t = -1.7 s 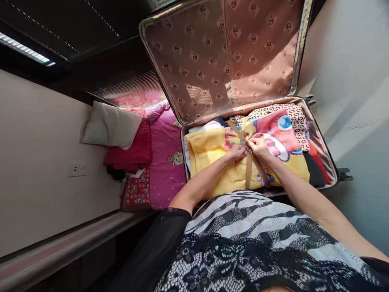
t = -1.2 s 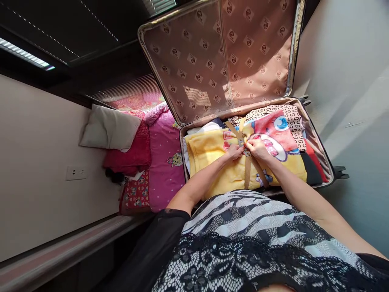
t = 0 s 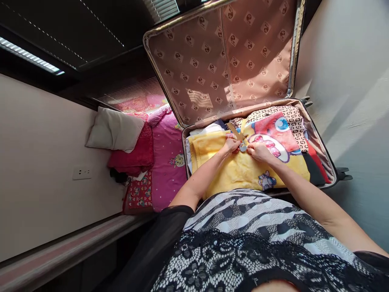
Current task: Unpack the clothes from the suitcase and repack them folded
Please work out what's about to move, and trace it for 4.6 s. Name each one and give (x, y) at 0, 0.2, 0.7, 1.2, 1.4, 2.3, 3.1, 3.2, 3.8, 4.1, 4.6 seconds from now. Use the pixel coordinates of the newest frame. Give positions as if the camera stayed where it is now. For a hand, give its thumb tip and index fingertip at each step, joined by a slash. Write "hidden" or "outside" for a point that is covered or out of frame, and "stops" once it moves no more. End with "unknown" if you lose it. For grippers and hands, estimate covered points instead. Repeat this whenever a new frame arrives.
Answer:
tan buckled packing straps: (242, 143) (241, 144) (240, 141) (239, 140) (240, 141) (249, 146) (246, 149) stops
left hand: (245, 140)/(241, 146) (244, 140)/(241, 146) (242, 140)/(239, 144) (242, 139)/(239, 142) (244, 139)/(239, 143) (248, 139)/(242, 142) (243, 142)/(242, 149) (241, 142)/(241, 150) (239, 171)/(231, 154) (234, 168)/(226, 153) (214, 151)/(210, 141)
right hand: (246, 152)/(251, 155) (256, 170)/(257, 172) (266, 196)/(261, 195) (256, 195)/(257, 196) (255, 195)/(256, 200) (251, 140)/(256, 147) (248, 149)/(243, 151) (250, 150)/(243, 148) (255, 139)/(257, 129) (259, 133)/(262, 126) (250, 135)/(250, 129)

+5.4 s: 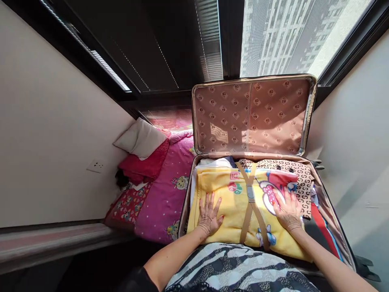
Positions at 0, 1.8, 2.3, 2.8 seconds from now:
dark suitcase with pink lining: (255, 161) (258, 167) (260, 209) (263, 230)
left hand: (223, 217)/(220, 199) (224, 212)/(222, 196) (161, 167)/(180, 164) unknown
right hand: (275, 204)/(272, 191) (261, 85)/(286, 88) (291, 198)/(288, 196) (282, 286)/(265, 263)

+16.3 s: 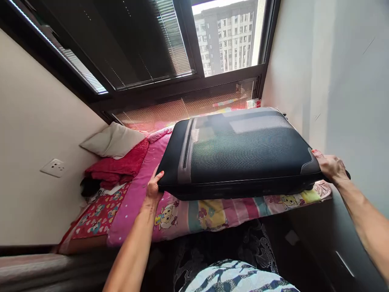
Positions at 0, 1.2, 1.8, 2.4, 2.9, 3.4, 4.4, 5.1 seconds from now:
left hand: (165, 169)/(166, 161) (168, 191)/(163, 186) (170, 199)/(164, 195) (167, 198)/(170, 198) (165, 199)/(168, 195) (165, 201)/(170, 202) (223, 198)/(224, 197) (178, 201)/(182, 199)
right hand: (314, 149)/(312, 159) (319, 162)/(317, 156) (324, 170)/(324, 162) (329, 162)/(315, 160) (330, 159)/(330, 163) (333, 164)/(328, 165) (248, 192)/(250, 196) (303, 181)/(303, 181)

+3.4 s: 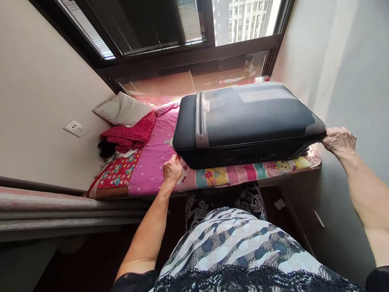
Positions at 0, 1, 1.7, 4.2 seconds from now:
left hand: (177, 158)/(180, 160) (227, 157)/(227, 158) (188, 158)/(191, 158) (168, 142)/(172, 142)
right hand: (324, 135)/(320, 137) (248, 153)/(249, 158) (296, 147)/(296, 149) (324, 126)/(323, 125)

